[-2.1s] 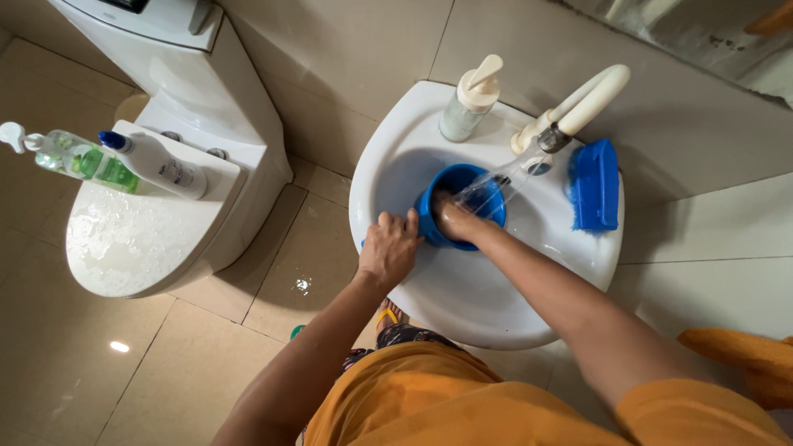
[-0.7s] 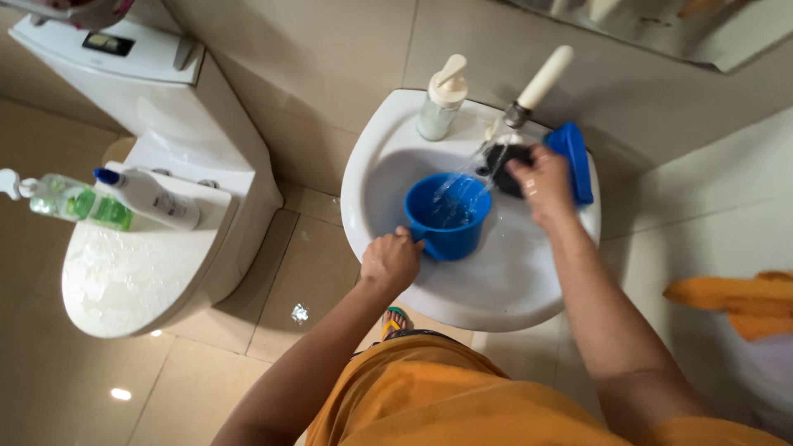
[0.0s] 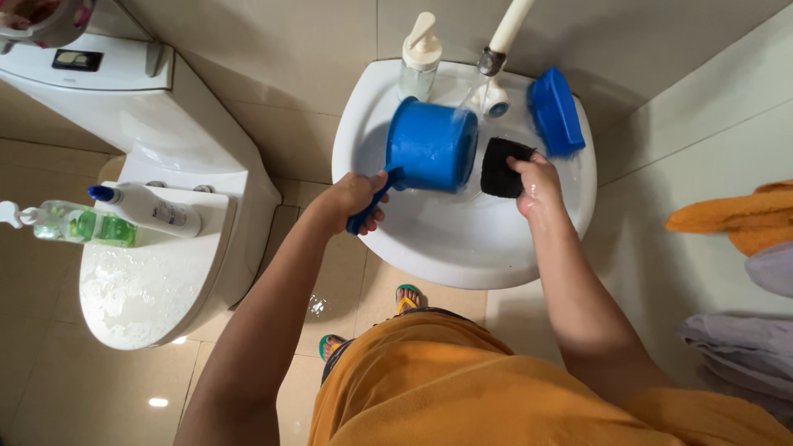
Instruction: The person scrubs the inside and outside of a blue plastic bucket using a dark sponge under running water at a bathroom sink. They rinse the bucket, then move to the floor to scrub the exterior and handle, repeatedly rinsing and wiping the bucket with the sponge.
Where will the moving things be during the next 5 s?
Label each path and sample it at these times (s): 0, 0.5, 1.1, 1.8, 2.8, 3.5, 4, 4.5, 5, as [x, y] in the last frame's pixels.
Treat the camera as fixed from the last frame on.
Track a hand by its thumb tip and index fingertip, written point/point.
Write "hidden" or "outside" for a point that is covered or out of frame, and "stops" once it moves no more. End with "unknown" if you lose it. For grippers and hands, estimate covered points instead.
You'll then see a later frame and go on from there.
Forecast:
blue plastic water dipper: [430, 147] [425, 163] [415, 178] [413, 157] [431, 190] [439, 216] [442, 210] [445, 191] [414, 152]
dark scouring sponge: [504, 168] [485, 143] [411, 137] [429, 102] [402, 162] [406, 198] [416, 183] [449, 137] [458, 186]
left hand: [384, 171]/[383, 203] [402, 209]/[403, 220] [401, 218]/[403, 222] [401, 214]/[409, 208] [388, 224]/[392, 228] [387, 229]/[387, 237] [382, 231]/[387, 239] [382, 243]/[384, 246] [385, 226]/[395, 223]
right hand: [510, 160]/[509, 149] [484, 154]/[490, 140] [410, 156]/[411, 125] [427, 119]/[430, 86] [411, 169]/[407, 161] [416, 203]/[413, 198] [421, 189]/[413, 179] [441, 146]/[434, 142] [453, 157]/[439, 156]

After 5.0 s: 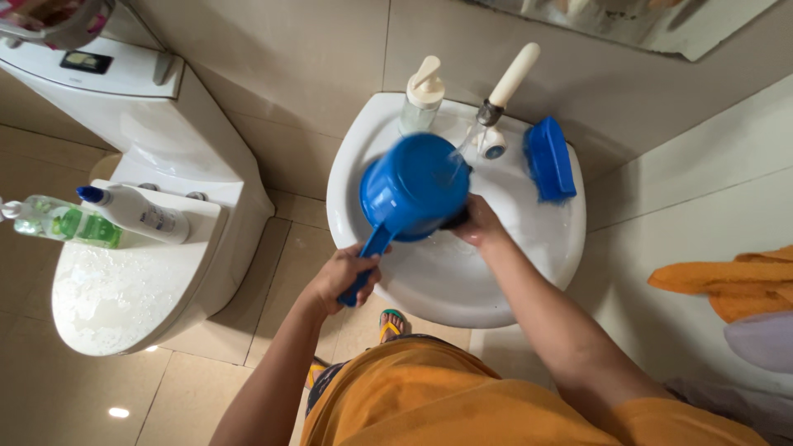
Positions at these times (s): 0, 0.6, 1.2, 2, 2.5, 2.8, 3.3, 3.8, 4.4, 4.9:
blue plastic water dipper: [415, 186] [403, 181] [409, 183] [409, 191] [426, 211] [427, 212] [370, 159] [299, 185] [177, 250] [102, 248]
dark scouring sponge: [456, 219] [412, 251] [477, 191] [443, 171] [417, 233] [417, 225] [505, 163] [505, 148] [411, 181] [322, 195]
left hand: [378, 257]/[389, 254] [399, 246]/[408, 258] [352, 221]/[405, 252] [402, 260]/[392, 254] [401, 255]/[400, 266] [408, 256]/[397, 259] [339, 251]/[342, 211] [296, 282]/[282, 243] [217, 302]/[231, 299] [129, 311]/[159, 311]
right hand: [453, 190]/[439, 188] [409, 232]/[405, 244] [480, 181]/[477, 172] [445, 159]/[441, 152] [412, 242]/[408, 239] [409, 226]/[403, 220] [520, 134]/[531, 132] [522, 113]/[505, 129] [411, 168]/[406, 157] [324, 190]/[323, 165]

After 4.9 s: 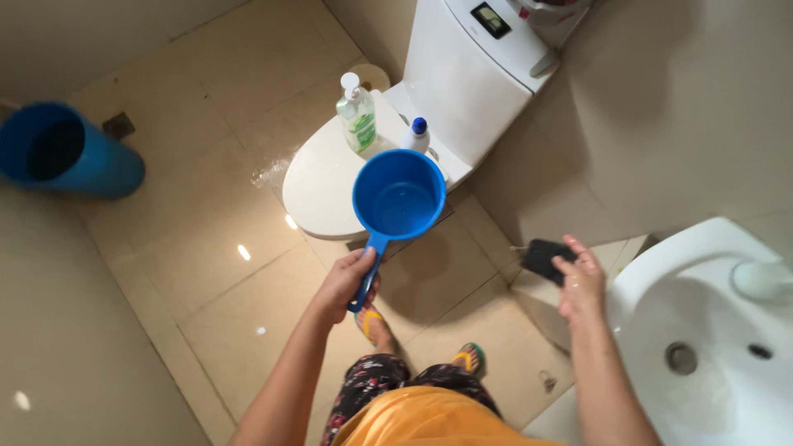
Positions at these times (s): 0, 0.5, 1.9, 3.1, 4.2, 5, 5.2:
blue plastic water dipper: [399, 195] [558, 263] [672, 182] stops
dark scouring sponge: [546, 260] [724, 337] [711, 369] [315, 128] [146, 180] [135, 169] [126, 170]
blue bucket with wire handle: [72, 152] [72, 152] [72, 152] [72, 152] [72, 260] [61, 236] [66, 226]
left hand: [371, 250]/[383, 263] [497, 282]/[496, 288] [496, 268]/[483, 239] [166, 227]/[165, 227] [115, 242]/[112, 251] [90, 268]/[88, 262] [116, 254]/[116, 247]
right hand: [555, 259]/[567, 238] [750, 333]/[759, 333] [711, 376]/[709, 354] [315, 128]/[318, 86] [145, 173]/[149, 174] [133, 166]/[139, 167] [124, 165]/[131, 166]

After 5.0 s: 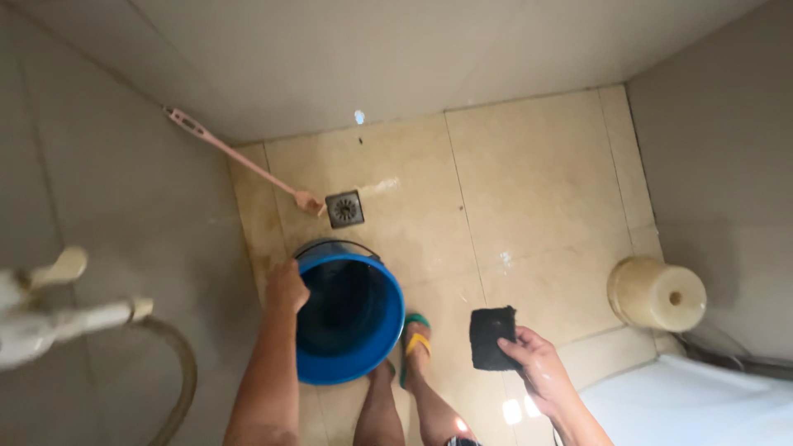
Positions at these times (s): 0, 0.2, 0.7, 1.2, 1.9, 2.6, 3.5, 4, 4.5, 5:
dark scouring sponge: [493, 338] [492, 343] [502, 353] [527, 378] [574, 386] outside outside outside outside outside
blue bucket with wire handle: [343, 313] [355, 303] [329, 283] [363, 305] [426, 244] [502, 224] outside outside outside outside
left hand: [295, 284]/[293, 265] [332, 292]/[334, 279] [351, 338]/[354, 328] [355, 349]/[358, 336] [404, 317]/[405, 307] [480, 248]/[483, 231] outside outside outside [715, 440]/[681, 396]
right hand: [503, 345]/[497, 336] [501, 346]/[496, 337] [511, 361]/[505, 353] [537, 387]/[530, 377] [579, 392]/[576, 382] outside outside outside outside outside

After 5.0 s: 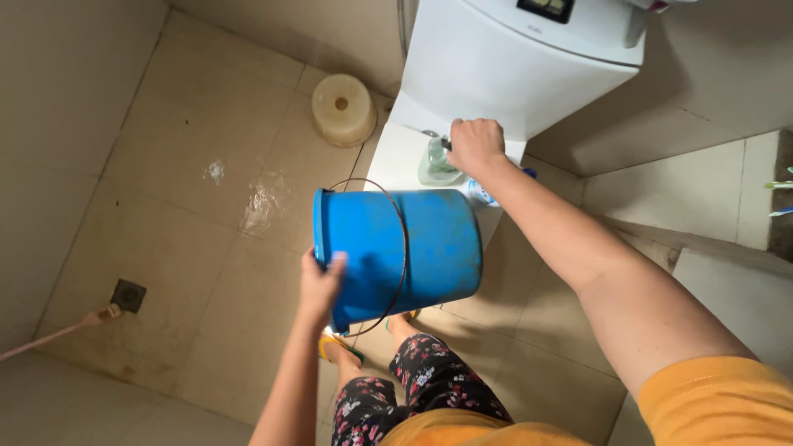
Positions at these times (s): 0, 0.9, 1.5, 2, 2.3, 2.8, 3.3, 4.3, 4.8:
dark scouring sponge: [447, 146] [464, 217] [452, 240] [371, 284] [471, 229] [405, 259] [389, 293] [466, 238] [491, 231]
blue bucket with wire handle: [396, 254] [401, 264] [408, 259] [415, 260] [420, 263] [425, 262] [426, 260] [425, 272] [420, 272]
left hand: [341, 255]/[316, 246] [331, 265]/[330, 260] [342, 264]/[348, 271] [344, 266]/[351, 275] [363, 287]/[369, 300] [376, 300]/[381, 309] [367, 303]/[374, 309] [367, 323]/[365, 315] [368, 322]/[364, 316]
right hand: [450, 154]/[464, 140] [477, 225]/[474, 213] [431, 268]/[438, 246] [407, 287]/[407, 267] [465, 235]/[454, 254] [412, 282]/[410, 266] [392, 311]/[384, 295] [441, 247]/[443, 230] [489, 251]/[489, 234]

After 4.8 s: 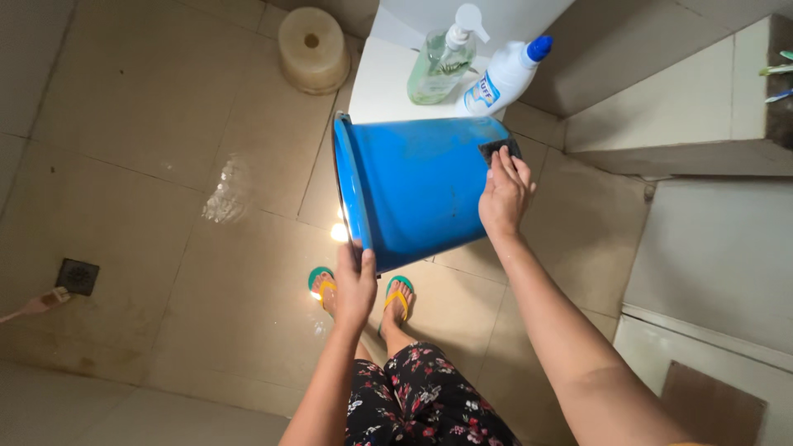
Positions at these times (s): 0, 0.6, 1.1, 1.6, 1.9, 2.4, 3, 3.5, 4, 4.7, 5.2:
dark scouring sponge: [498, 151] [424, 160] [431, 151] [426, 133] [378, 166] [353, 166] [458, 131] [366, 118] [368, 163] [362, 153] [371, 195]
blue bucket with wire handle: [424, 190] [429, 184] [430, 185] [431, 178] [434, 177] [434, 181] [429, 180] [439, 178] [436, 175] [429, 166] [427, 167]
left hand: [367, 243]/[362, 238] [347, 197]/[352, 202] [350, 208]/[354, 213] [352, 210]/[357, 211] [358, 207]/[361, 203] [357, 211]/[360, 207] [356, 213]/[359, 207] [363, 213]/[364, 208] [359, 206]/[363, 202] [348, 182]/[362, 200] [335, 171]/[354, 202]
right hand: [495, 173]/[496, 154] [429, 185]/[424, 173] [432, 173]/[426, 161] [413, 157]/[407, 146] [381, 192]/[376, 178] [364, 171]/[355, 154] [452, 141]/[447, 130] [368, 137]/[367, 144] [360, 167]/[354, 151] [368, 185]/[363, 168] [367, 197]/[356, 176]

